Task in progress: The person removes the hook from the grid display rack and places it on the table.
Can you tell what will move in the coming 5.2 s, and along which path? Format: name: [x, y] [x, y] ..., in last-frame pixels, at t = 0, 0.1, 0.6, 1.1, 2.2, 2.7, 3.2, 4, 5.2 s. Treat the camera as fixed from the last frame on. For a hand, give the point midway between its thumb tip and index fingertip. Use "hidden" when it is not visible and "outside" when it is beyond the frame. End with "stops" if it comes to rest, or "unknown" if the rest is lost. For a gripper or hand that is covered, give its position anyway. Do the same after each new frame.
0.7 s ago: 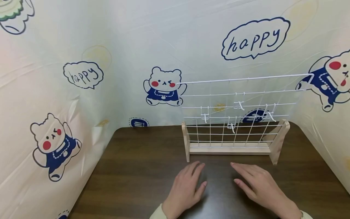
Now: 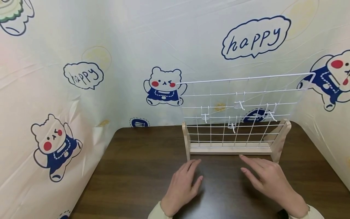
left hand: [197, 169] [196, 168] [193, 165] [190, 162] [181, 155] [179, 151] [177, 148] [175, 144] [173, 138]
right hand: [237, 163] [238, 162] [243, 158] [246, 155] [254, 149] [256, 147] [260, 144] [263, 140] [269, 134]

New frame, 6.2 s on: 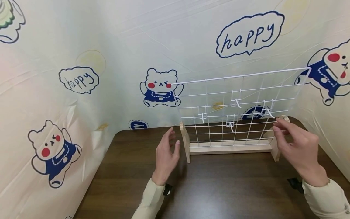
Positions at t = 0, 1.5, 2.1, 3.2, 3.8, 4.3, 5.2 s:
left hand: [171, 134] [174, 130] [174, 129] [178, 127] stops
right hand: [271, 124] [270, 118] [269, 117] [268, 116] stops

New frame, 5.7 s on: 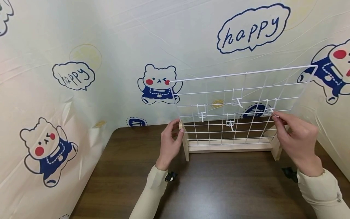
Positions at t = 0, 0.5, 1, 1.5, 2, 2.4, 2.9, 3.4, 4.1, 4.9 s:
white wire hook: [271, 108] [272, 107] [272, 104] [273, 105] [270, 109] [270, 113] [271, 114] [269, 117] [267, 120] [262, 127]
right hand: [270, 114] [271, 113] [270, 111] [272, 113] [270, 116] [271, 121] [271, 122] [269, 125] [268, 128] [263, 134]

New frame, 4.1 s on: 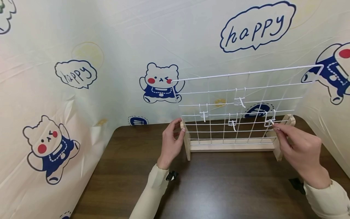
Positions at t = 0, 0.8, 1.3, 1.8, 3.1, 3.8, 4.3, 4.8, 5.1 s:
white wire hook: [270, 120] [265, 127] [264, 130] [264, 133] [262, 138] [261, 141] [260, 143] [259, 145] [259, 147]
right hand: [271, 128] [266, 134] [265, 137] [265, 140] [263, 146] [262, 147] [261, 149] [259, 151] [259, 152]

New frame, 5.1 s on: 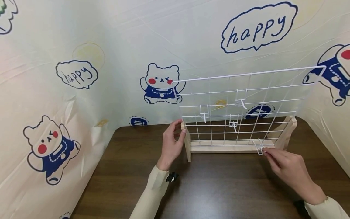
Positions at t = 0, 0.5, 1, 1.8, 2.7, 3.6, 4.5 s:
white wire hook: [260, 148] [259, 151] [259, 153] [260, 157] [261, 160] stops
right hand: [260, 154] [259, 155] [259, 156] [257, 158] [260, 162] [260, 162] [258, 164]

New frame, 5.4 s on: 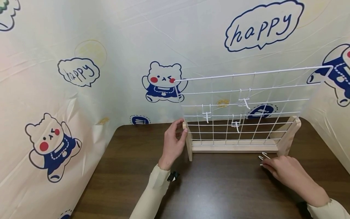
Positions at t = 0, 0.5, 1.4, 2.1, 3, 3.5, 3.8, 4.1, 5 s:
right hand: [260, 167] [259, 168] [262, 170] [261, 170] [255, 162] [254, 155] [253, 153] [253, 151] [253, 145]

